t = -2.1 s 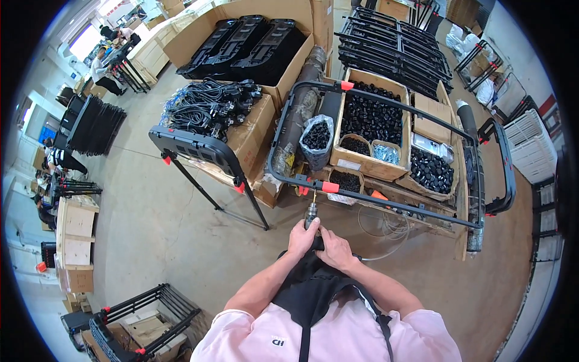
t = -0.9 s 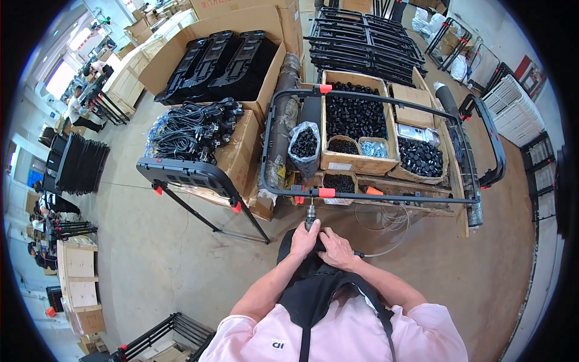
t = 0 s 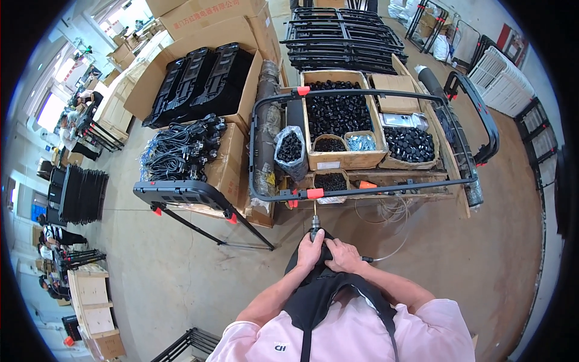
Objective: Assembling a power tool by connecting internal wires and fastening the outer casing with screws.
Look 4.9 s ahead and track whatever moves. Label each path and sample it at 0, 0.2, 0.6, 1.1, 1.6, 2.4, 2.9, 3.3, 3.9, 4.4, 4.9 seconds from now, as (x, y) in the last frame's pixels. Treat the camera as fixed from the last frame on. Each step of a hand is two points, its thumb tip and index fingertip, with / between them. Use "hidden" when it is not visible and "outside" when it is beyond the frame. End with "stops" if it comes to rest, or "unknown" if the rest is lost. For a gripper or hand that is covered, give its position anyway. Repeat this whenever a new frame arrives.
pneumatic drill: (316, 231) (316, 230) (315, 226) (316, 223) (317, 225) (362, 240) (424, 202) (428, 189) (433, 195) stops
black round threaded foot knob: hidden hidden hidden hidden hidden hidden hidden hidden (411, 127) (428, 96) (431, 96)
black round threaded foot knob: hidden hidden hidden hidden hidden hidden hidden hidden hidden (415, 154) (443, 178)
left hand: (320, 231)/(317, 239) (321, 228)/(319, 237) (321, 226)/(318, 233) (323, 221)/(318, 228) (324, 225)/(320, 231) (347, 244)/(345, 245) (399, 171)/(393, 171) (390, 166)/(378, 162) (410, 127)/(410, 124) (429, 98)/(427, 96) (430, 96)/(430, 94)
right hand: (327, 264)/(326, 243) (328, 261)/(329, 239) (329, 258)/(330, 234) (329, 253)/(330, 230) (333, 254)/(330, 240) (361, 261)/(368, 247) (420, 213)/(430, 206) (424, 199)/(431, 191) (404, 164)/(401, 161) (417, 157)/(411, 154) (445, 178)/(443, 178)

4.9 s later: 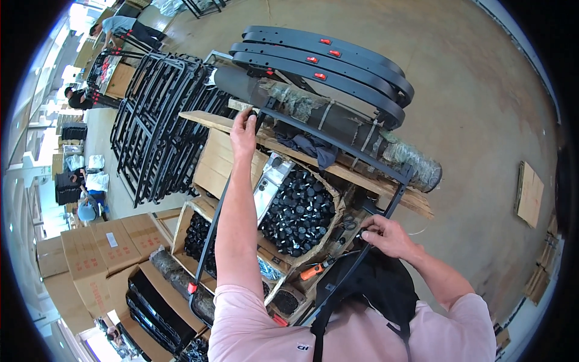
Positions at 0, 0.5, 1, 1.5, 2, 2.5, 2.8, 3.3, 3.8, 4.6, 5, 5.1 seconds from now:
black round threaded foot knob: (363, 233) (391, 209) (411, 193) (411, 189) (410, 190) (411, 188) (411, 188) (417, 188) hidden hidden hidden hidden
left hand: (251, 117)/(249, 110) (254, 117)/(254, 108) (253, 113)/(259, 105) (261, 111)/(258, 105) (260, 112)/(260, 104) (262, 113)/(258, 104) (258, 112)/(260, 102) (267, 113)/(256, 98) (272, 111)/(243, 99) (259, 109)/(230, 98) (254, 115)/(243, 124) (272, 109)/(261, 118)
right hand: (364, 236)/(363, 225) (391, 217)/(389, 204) (413, 203)/(411, 189) (407, 197)/(411, 185) (406, 194)/(416, 184) (412, 206)/(425, 194) (422, 195)/(423, 189) (424, 198)/(428, 191) (404, 213)/(426, 202) (402, 190)/(418, 193) (402, 191)/(418, 189) (405, 194)/(416, 184)

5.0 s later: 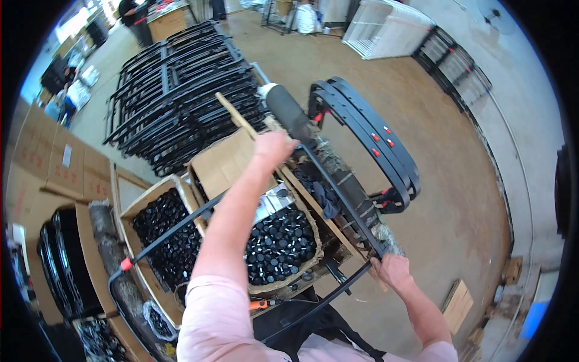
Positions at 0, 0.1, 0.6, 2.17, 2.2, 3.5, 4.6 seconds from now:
black power cord with colored wire ends: hidden hidden hidden hidden hidden (192, 308) outside
left hand: (295, 143)/(278, 143) (310, 148)/(294, 148) (288, 155)/(281, 150) outside/(79, 361) outside (199, 327)/(208, 328) outside
right hand: (375, 262)/(386, 265) (376, 265)/(387, 260) (379, 257)/(388, 251) (256, 324)/(266, 308) (238, 330)/(246, 316) (194, 263)/(190, 273) outside

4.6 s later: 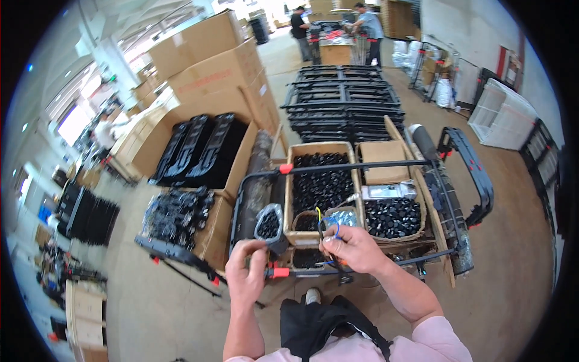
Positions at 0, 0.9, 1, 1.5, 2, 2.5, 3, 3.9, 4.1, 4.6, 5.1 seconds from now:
black power cord with colored wire ends: (333, 255) (280, 283) (270, 281) (263, 294) (262, 287) stops
left hand: (265, 252)/(268, 245) (278, 290)/(280, 278) (272, 290)/(273, 279) (259, 291)/(267, 294) (259, 286)/(263, 287) (257, 284)/(261, 287) (258, 283)/(260, 285) (257, 283)/(258, 284) (258, 282)/(260, 284) (256, 278)/(259, 280) (257, 279)/(260, 276)
right hand: (326, 243)/(323, 248) (280, 287)/(281, 281) (273, 282)/(270, 278) (261, 286)/(262, 287) (261, 281)/(261, 284) (260, 281)/(259, 284) (261, 281)/(260, 283) (259, 280)/(258, 282) (259, 279)/(258, 281) (260, 288)/(259, 281) (255, 270)/(261, 271)

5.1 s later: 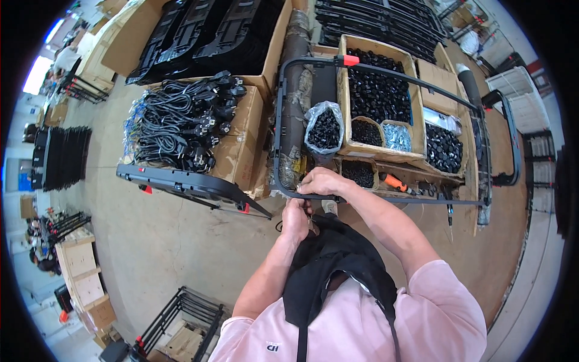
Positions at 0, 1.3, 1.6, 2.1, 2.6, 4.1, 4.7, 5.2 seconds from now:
black power cord with colored wire ends: (307, 208) (308, 195) (307, 192) (307, 188) (305, 192) (306, 208) (306, 205) (301, 206)
small black strain relief clip: hidden hidden hidden hidden hidden (317, 208) (308, 200) (304, 204)
right hand: (303, 189)/(307, 190) (309, 120)/(311, 117) (298, 152)/(304, 155) (292, 153)/(301, 156) (331, 178)/(332, 177) (321, 206)/(316, 207) (309, 198)/(304, 201) (306, 203)/(301, 201)

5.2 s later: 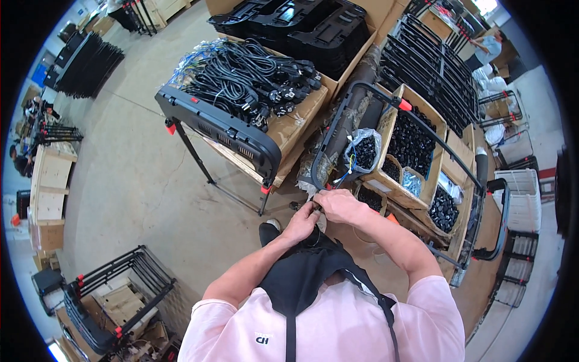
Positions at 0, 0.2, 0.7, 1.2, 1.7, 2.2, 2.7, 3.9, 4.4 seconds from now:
black power cord with colored wire ends: (318, 207) (317, 208) (315, 207) (314, 207) (314, 208) (314, 211) (318, 214) (311, 199) (323, 194)
small black strain relief clip: (320, 206) (319, 207) (317, 205) (315, 206) (314, 208) (311, 214) (316, 217) (315, 212) (325, 201)
red-handled pliers: (332, 190) (332, 190) (332, 190) (332, 190) (332, 190) (331, 196) (330, 239) (323, 232) (324, 224)
left hand: (318, 210)/(318, 209) (316, 213)/(317, 209) (316, 210)/(319, 209) (315, 210)/(317, 210) (311, 212)/(312, 213) (311, 216)/(312, 219) (315, 218)/(319, 221) (313, 204)/(314, 210) (326, 183)/(315, 183)
right hand: (326, 206)/(321, 202) (325, 206)/(321, 199) (325, 206)/(321, 201) (322, 207)/(322, 203) (318, 220)/(319, 212) (324, 206)/(332, 204) (324, 248)/(335, 235) (317, 251)/(334, 224) (316, 244)/(333, 219)

